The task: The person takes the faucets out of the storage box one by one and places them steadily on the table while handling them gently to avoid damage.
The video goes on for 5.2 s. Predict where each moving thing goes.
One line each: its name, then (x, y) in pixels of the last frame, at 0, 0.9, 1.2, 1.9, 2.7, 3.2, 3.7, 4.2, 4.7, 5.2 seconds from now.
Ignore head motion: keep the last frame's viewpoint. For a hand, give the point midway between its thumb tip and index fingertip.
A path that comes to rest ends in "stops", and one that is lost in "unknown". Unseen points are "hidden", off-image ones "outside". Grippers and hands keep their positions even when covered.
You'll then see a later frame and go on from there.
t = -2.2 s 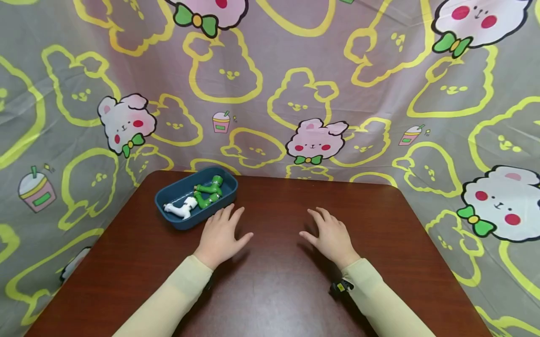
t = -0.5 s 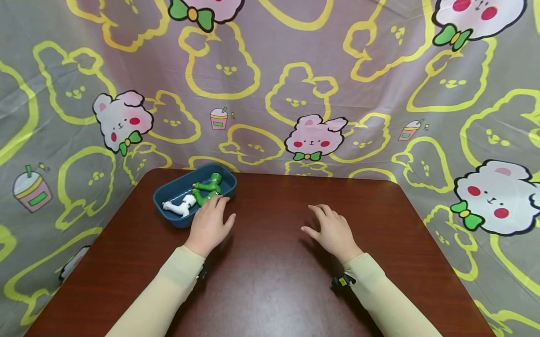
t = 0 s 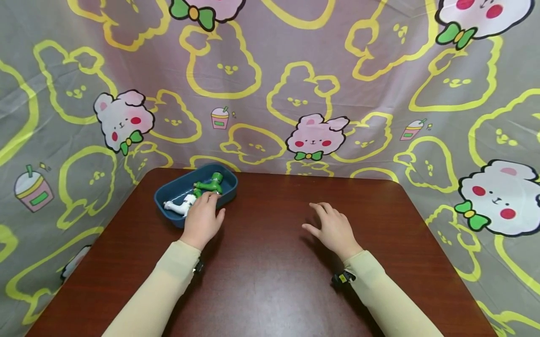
dark blue plastic storage box: (195, 195) (195, 195) (195, 193) (196, 193) (199, 193) (204, 195) (210, 194) (218, 195) (224, 195) (230, 197)
white plastic faucet: (181, 206) (181, 206) (180, 206) (181, 205) (183, 206) (186, 207) (192, 206) (199, 206) (205, 204) (210, 205)
left hand: (221, 203) (212, 204) (211, 204) (210, 203) (213, 204) (216, 206) (222, 206) (229, 207) (234, 209) (240, 211)
right hand: (306, 215) (306, 214) (305, 215) (304, 214) (305, 213) (304, 213) (304, 212) (303, 212) (301, 212) (297, 210)

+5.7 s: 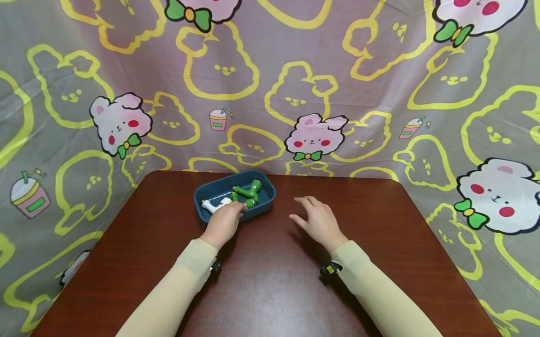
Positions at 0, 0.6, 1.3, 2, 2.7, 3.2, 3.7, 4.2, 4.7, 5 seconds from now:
dark blue plastic storage box: (235, 198) (241, 198) (246, 199) (249, 201) (253, 201) (253, 202) (254, 202) (255, 202) (260, 203) (262, 203)
white plastic faucet: (214, 206) (221, 207) (225, 207) (230, 207) (232, 209) (233, 208) (234, 208) (234, 208) (239, 207) (241, 207)
left hand: (244, 213) (250, 214) (254, 216) (258, 217) (261, 219) (258, 221) (254, 222) (255, 222) stops
right hand: (292, 208) (287, 205) (284, 206) (278, 209) (280, 213) (280, 214) (281, 214) (282, 214) (285, 216) (287, 217)

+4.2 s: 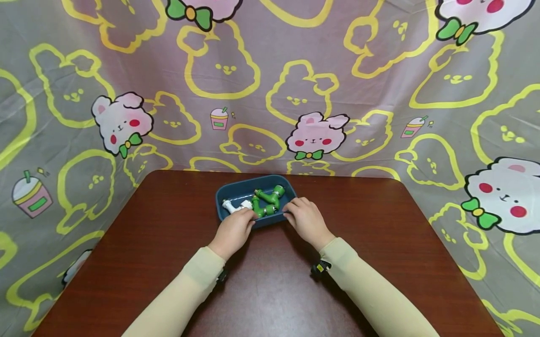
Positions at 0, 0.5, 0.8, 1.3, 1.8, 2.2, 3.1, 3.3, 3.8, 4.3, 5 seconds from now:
dark blue plastic storage box: (256, 201) (261, 202) (263, 202) stops
white plastic faucet: (235, 208) (240, 207) (242, 207) (244, 207) stops
left hand: (256, 221) (259, 221) (260, 221) (262, 222) (262, 222) (262, 222) (262, 222) (256, 219) (238, 210) (227, 204) (227, 205)
right hand: (283, 213) (286, 215) (288, 216) (290, 217) (290, 218) (290, 219) (291, 218) (293, 215) (299, 208) (301, 203) (304, 203)

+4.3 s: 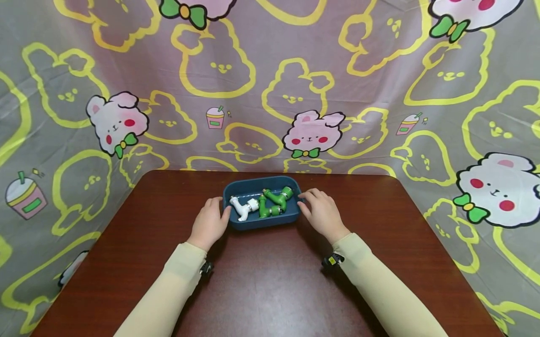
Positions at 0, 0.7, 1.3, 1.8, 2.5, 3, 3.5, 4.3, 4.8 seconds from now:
dark blue plastic storage box: (262, 202) (263, 203) (263, 203) (266, 204) (271, 206) (274, 207) (276, 208) stops
white plastic faucet: (243, 209) (243, 208) (244, 209) (247, 209) (252, 210) (255, 211) (257, 212) stops
right hand: (298, 201) (300, 201) (301, 201) (302, 200) (305, 201) (307, 202) (309, 202) (313, 204) (315, 202)

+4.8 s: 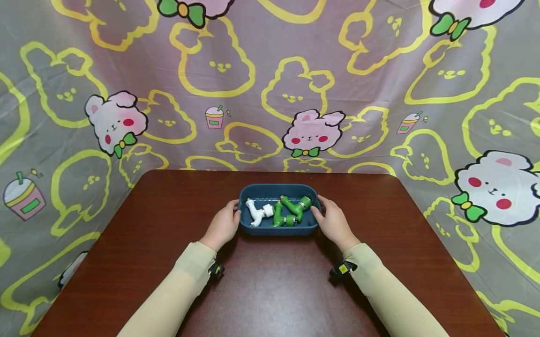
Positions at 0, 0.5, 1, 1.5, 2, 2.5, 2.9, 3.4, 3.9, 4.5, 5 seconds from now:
left hand: (239, 206) (239, 206) (239, 207) (239, 209) (239, 211) (239, 212) (240, 211) (240, 212) (250, 215) unknown
right hand: (315, 201) (315, 203) (316, 205) (317, 207) (318, 208) (318, 209) (318, 209) (318, 208) (317, 206) (309, 205) (295, 205)

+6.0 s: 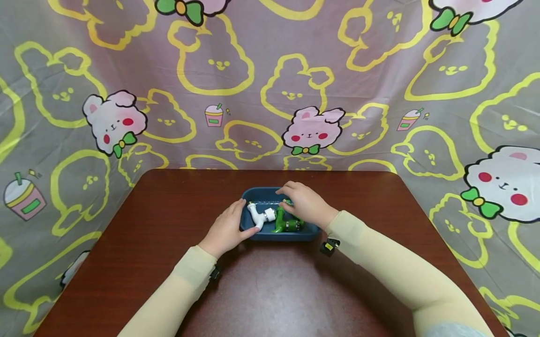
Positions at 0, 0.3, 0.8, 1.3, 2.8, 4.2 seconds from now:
right hand: (277, 201) (273, 207) (269, 211) (268, 213) stops

